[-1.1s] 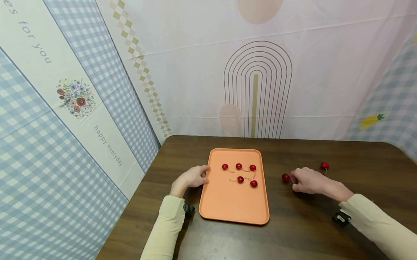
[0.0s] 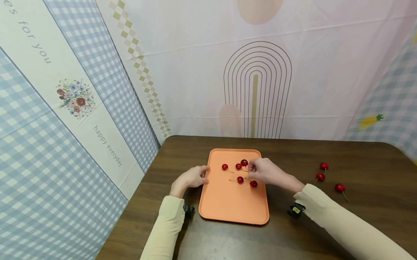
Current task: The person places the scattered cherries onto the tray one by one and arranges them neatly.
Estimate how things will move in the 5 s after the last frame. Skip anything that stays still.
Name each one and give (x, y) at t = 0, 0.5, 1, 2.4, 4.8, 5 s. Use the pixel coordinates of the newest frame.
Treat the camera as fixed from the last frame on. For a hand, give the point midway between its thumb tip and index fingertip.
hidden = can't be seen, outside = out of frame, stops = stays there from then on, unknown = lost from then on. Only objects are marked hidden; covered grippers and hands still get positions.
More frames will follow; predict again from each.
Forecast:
red cherry with stem: (244, 162) (231, 172) (224, 181) stops
red cherry with stem: (324, 166) (324, 166) (324, 166) (324, 166) (316, 163) (308, 160)
right hand: (252, 174) (239, 182) (232, 188) (263, 167) (323, 169) (316, 168)

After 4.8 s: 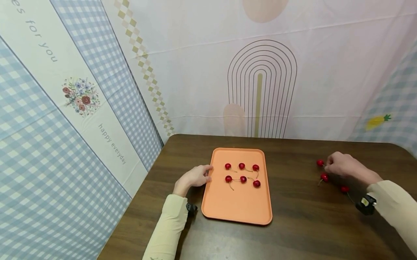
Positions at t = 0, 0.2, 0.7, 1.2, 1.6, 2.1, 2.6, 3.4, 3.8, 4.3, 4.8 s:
red cherry with stem: (321, 163) (312, 160) (291, 158) (267, 166) (245, 174) (234, 188) (228, 192) stops
right hand: (328, 170) (321, 169) (299, 167) (277, 173) (256, 180) (245, 190) (238, 197) (254, 185) (277, 180) (303, 177) (317, 184)

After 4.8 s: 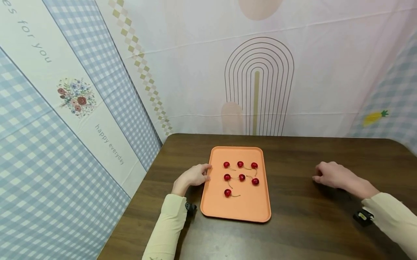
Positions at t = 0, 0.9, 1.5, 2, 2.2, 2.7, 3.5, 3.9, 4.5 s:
red cherry with stem: hidden (322, 176) (311, 167) (291, 165) (283, 166) (255, 185) (244, 193) stops
right hand: (315, 181) (325, 185) (317, 180) (300, 177) (291, 177) (267, 187) (258, 195) (258, 196) (280, 184)

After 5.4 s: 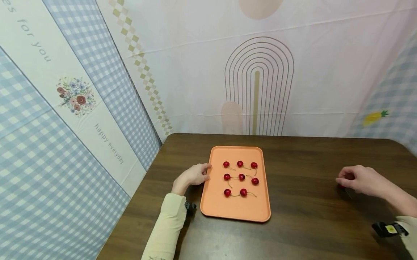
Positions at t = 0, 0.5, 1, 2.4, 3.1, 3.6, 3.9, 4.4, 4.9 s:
red cherry with stem: (341, 186) (342, 185) hidden (306, 168) (283, 170) (268, 179) (262, 186) (259, 193) (256, 195)
right hand: (339, 183) (350, 193) unknown

